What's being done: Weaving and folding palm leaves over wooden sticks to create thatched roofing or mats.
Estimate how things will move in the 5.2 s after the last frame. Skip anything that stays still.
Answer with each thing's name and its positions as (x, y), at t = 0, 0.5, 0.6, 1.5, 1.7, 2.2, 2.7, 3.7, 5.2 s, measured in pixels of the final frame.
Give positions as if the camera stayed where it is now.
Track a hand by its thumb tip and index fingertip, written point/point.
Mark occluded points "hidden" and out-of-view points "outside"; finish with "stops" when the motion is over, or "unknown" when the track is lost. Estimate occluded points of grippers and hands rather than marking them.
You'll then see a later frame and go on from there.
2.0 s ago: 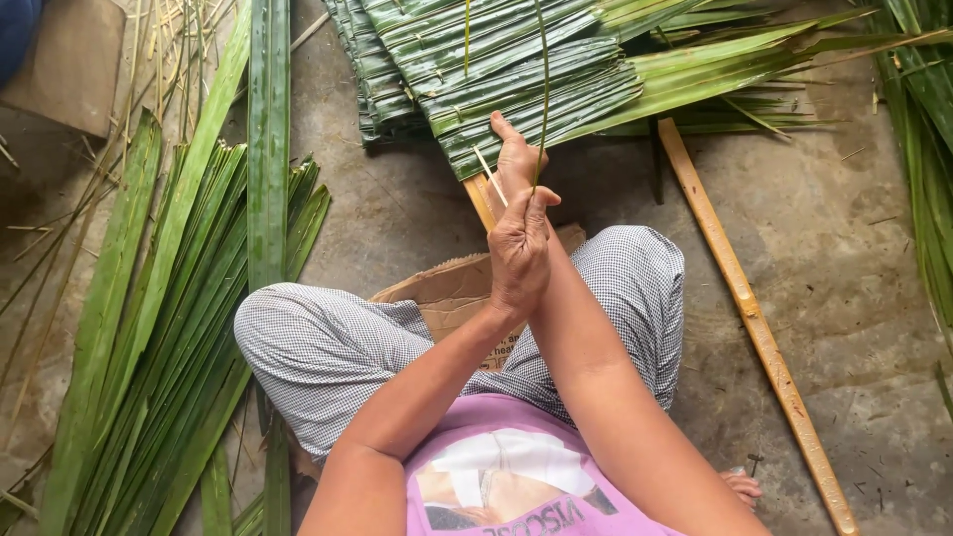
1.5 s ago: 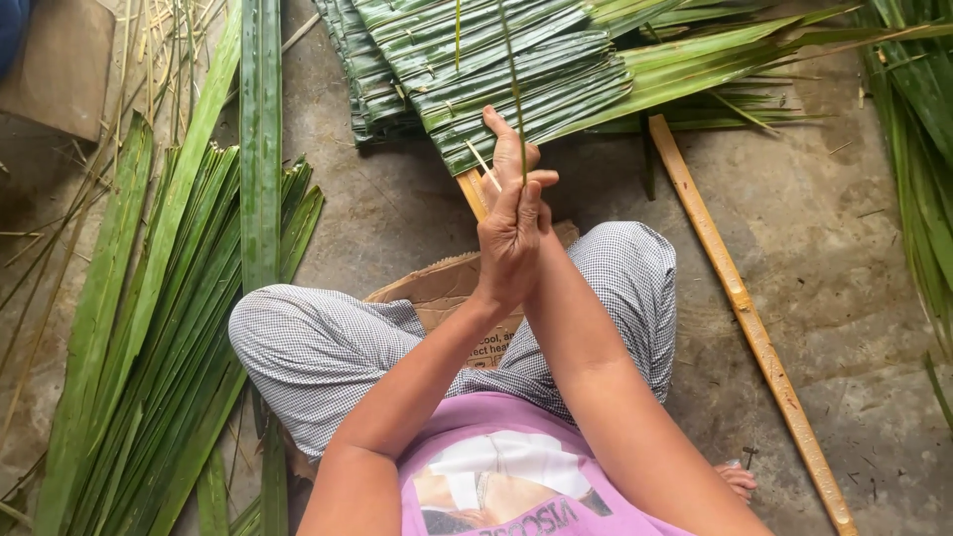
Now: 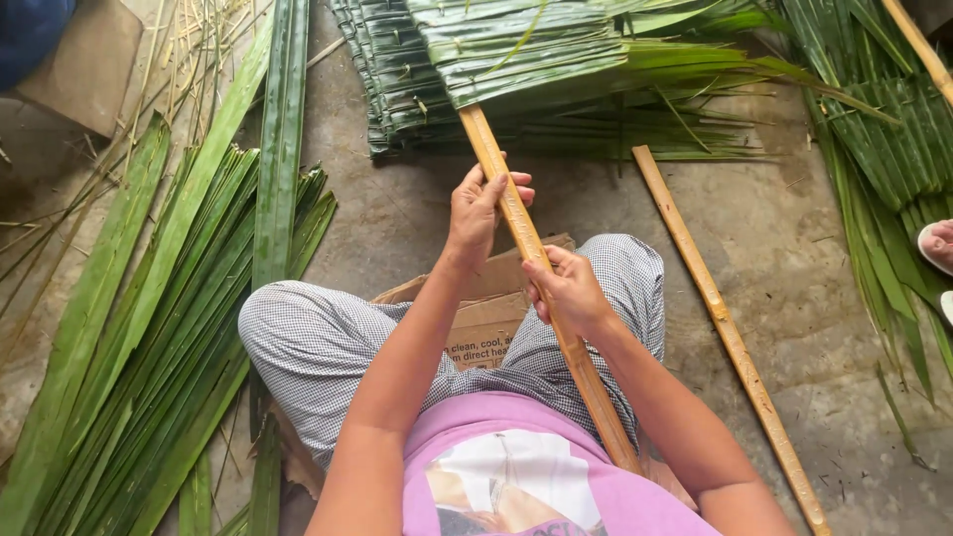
bamboo stick with woven palm thatch: (481, 137) (475, 153) (476, 155) (471, 144) (478, 137) (486, 127) (484, 126) (470, 152) (453, 167)
light green palm leaf: (198, 186) (198, 186) (198, 186) (198, 186) (198, 186) (223, 191) (216, 191) hidden hidden
long dark green palm leaf: (277, 171) (277, 171) (277, 171) (277, 171) (277, 171) (277, 171) (277, 171) (237, 253) (144, 280)
left hand: (500, 175)/(499, 154) (470, 189)/(469, 186) (440, 197)/(443, 195) (224, 277)/(211, 267) (226, 258)/(216, 250) (228, 223)/(203, 210) (215, 252)/(175, 222) (155, 439)/(143, 408) (78, 458)/(63, 428)
right hand: (531, 260)/(527, 254) (523, 263)/(517, 260) (527, 267)/(520, 258) (525, 275)/(538, 243) (530, 264)/(543, 236) (548, 256)/(551, 234) (548, 255)/(550, 232) (544, 291)/(543, 260) (600, 244)/(572, 222)

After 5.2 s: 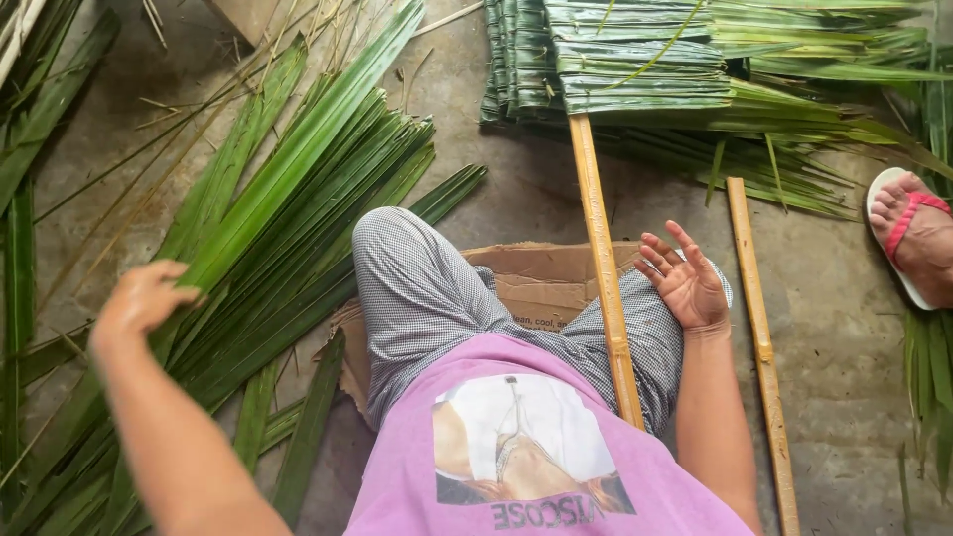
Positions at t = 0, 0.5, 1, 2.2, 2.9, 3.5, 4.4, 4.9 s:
long dark green palm leaf: (283, 171) (251, 219) (251, 219) hidden hidden hidden hidden hidden
small bunch of green palm leaves: hidden hidden hidden hidden (371, 151) (382, 233) (374, 251) (399, 273)
left hand: (194, 306)/(187, 279) (281, 249)/(285, 242) (363, 235)/(365, 222) (296, 203)/(262, 191) (398, 168)/(374, 155) (416, 173)/(412, 157) (395, 231)/(384, 219) (395, 241)/(392, 244)
right hand: (698, 245)/(672, 221) (696, 243)/(670, 222) (694, 238)/(667, 218) (696, 233)/(669, 214) (627, 208)/(601, 178) (494, 169)/(489, 173) (426, 199)/(436, 205) (423, 209)/(426, 204)

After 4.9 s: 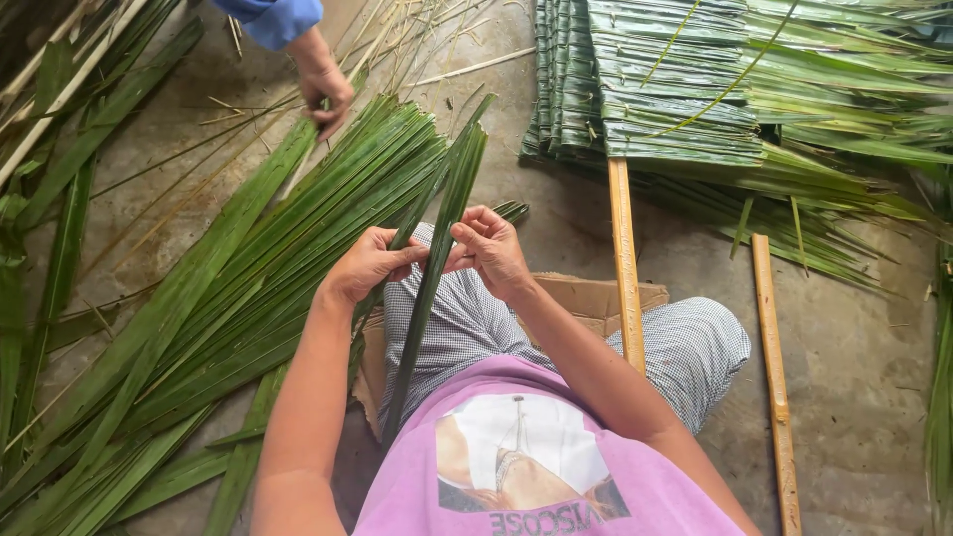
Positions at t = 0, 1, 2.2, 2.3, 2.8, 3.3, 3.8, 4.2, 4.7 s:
small bunch of green palm leaves: (426, 283) (402, 317) (406, 252) (406, 253) (405, 252) (405, 252) (405, 257) stops
left hand: (426, 252)/(423, 254) (365, 223)/(344, 216) (443, 226)/(444, 203) (442, 225)/(444, 203) (445, 223)/(442, 202) (452, 226)/(448, 203) (451, 227)/(448, 204) (454, 233)/(451, 212) (450, 237)/(453, 216)
right hand: (456, 225)/(460, 220) (464, 253)/(453, 224) (509, 202)/(507, 207) (507, 201)/(504, 207) (504, 206)/(503, 212) (505, 208)/(504, 213) (507, 208)/(506, 214) stops

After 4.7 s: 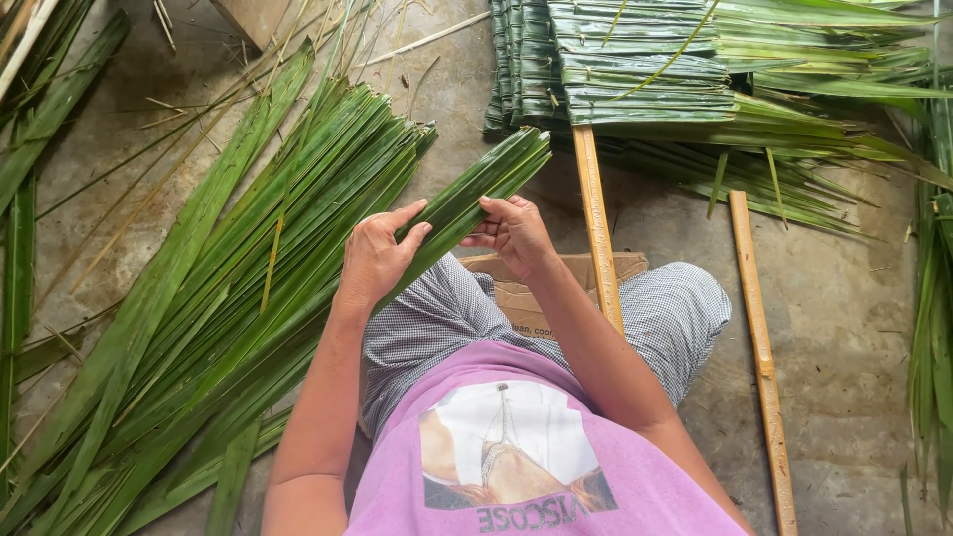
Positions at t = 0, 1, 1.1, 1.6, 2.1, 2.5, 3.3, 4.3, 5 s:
small bunch of green palm leaves: (384, 256) (458, 181) (477, 169) (527, 171) (526, 162) stops
left hand: (425, 230)/(425, 208) (551, 207)/(542, 164) (560, 197)/(560, 161) (590, 189)/(594, 154) (596, 179)/(600, 146) (603, 174)/(603, 142) (594, 175)/(590, 141) (590, 173)/(595, 138) (596, 173)/(598, 138)
right hand: (486, 199)/(489, 201) (661, 172)/(651, 184) (681, 171)/(670, 183) (692, 162)/(680, 174) (697, 158)/(684, 169) (679, 154)/(666, 173) (645, 144)/(630, 164) (638, 141)/(628, 161) (618, 139)/(616, 149)

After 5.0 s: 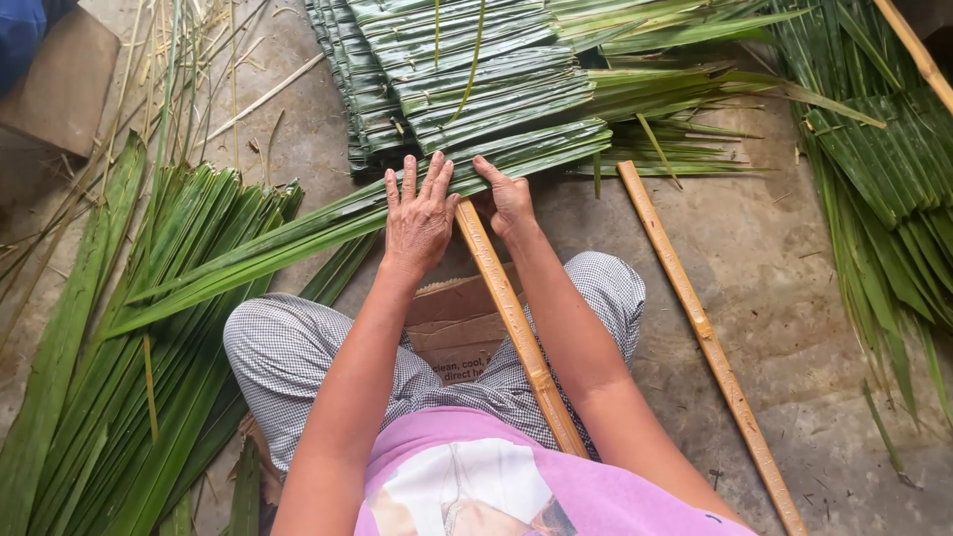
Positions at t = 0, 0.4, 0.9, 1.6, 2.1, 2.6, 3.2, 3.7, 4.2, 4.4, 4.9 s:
small bunch of green palm leaves: (387, 203) (379, 200) (382, 199) (477, 172) (507, 158) (519, 159) (529, 159) (525, 159) (529, 151) (527, 149) (521, 160)
left hand: (459, 196)/(448, 161) (428, 187)/(418, 171) (410, 182)/(409, 179) (453, 170)/(441, 192) (446, 162)/(440, 169) (451, 161)/(448, 161) (453, 162)/(450, 160) (452, 162)/(449, 159) (460, 151)/(458, 150) (462, 153)/(457, 151) (463, 156)/(462, 156)
right hand: (474, 153)/(480, 161) (476, 152)/(482, 162) (477, 151)/(482, 163) (480, 159)/(486, 171) (484, 154)/(490, 195) (533, 134)/(547, 161) (561, 125)/(549, 149) (543, 128)/(537, 147) (543, 123)/(531, 153) (543, 122)/(535, 146) (541, 132)/(547, 141)

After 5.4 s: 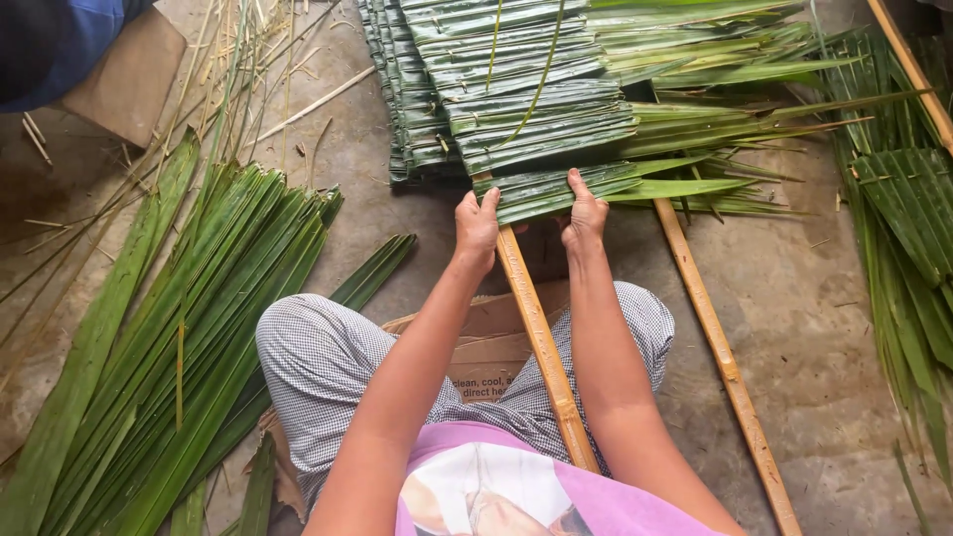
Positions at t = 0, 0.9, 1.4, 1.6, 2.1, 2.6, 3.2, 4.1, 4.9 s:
left hand: (499, 186)/(501, 190) (470, 183)/(475, 186) (472, 188)/(482, 184) (471, 185)/(472, 190) (470, 181)/(469, 186) (468, 182)/(470, 188) (470, 180)/(470, 184) (465, 186)/(480, 192) (465, 186)/(479, 203)
right hand: (575, 169)/(577, 176) (580, 183)/(585, 193) (577, 185)/(582, 199) (578, 187)/(584, 201) (580, 186)/(583, 200) (579, 183)/(584, 197) (577, 178)/(585, 192) (572, 175)/(580, 192) (574, 166)/(578, 174)

